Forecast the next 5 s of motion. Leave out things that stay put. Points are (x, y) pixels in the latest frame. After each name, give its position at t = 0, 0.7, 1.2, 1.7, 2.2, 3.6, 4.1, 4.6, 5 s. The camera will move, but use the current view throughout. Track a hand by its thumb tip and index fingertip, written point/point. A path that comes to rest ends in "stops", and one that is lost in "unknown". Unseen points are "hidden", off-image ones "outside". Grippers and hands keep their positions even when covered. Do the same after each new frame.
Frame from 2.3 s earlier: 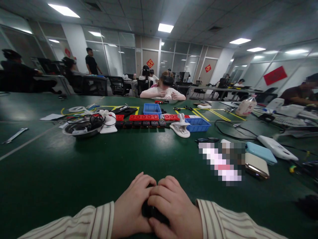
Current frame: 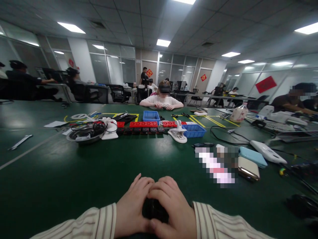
left hand: (157, 229)/(160, 192) (151, 225)/(159, 204) (157, 229)/(159, 192) (155, 226)/(158, 203) (157, 229)/(160, 189) (157, 222)/(158, 199) (158, 225)/(160, 193) (156, 224)/(156, 203) (156, 229)/(162, 196)
right hand: (149, 225)/(145, 200) (154, 217)/(148, 208) (148, 225)/(147, 196) (149, 221)/(151, 209) (149, 228)/(147, 195) (148, 208)/(152, 201) (149, 230)/(145, 208) (151, 212)/(151, 206) (152, 226)/(142, 215)

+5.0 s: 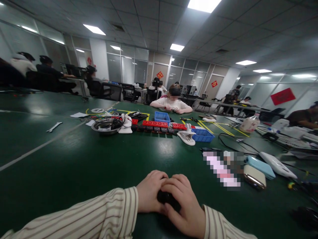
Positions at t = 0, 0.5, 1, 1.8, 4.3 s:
black round plastic part: (168, 199) (168, 195) (169, 194) (169, 197) (177, 175)
left hand: (167, 212)/(173, 187) (166, 207)/(169, 193) (171, 217)/(175, 185) (170, 216)/(173, 186) unknown
right hand: (169, 205)/(161, 195) (163, 196)/(165, 192) (163, 198)/(165, 186) (164, 204)/(163, 187) (173, 176)/(174, 168)

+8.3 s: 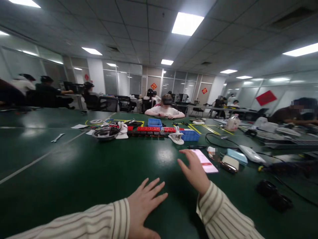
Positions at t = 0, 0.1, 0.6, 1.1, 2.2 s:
black round plastic part: (266, 189) (266, 189) (265, 188) (193, 204) (152, 168)
left hand: outside/(167, 195) (167, 238)/(171, 195) (170, 225)/(172, 196) (167, 234)/(167, 190) (150, 177)/(153, 168)
right hand: (181, 160)/(181, 154) (214, 156)/(213, 152) (264, 183)/(266, 183) (195, 211)/(190, 196) (157, 169)/(151, 165)

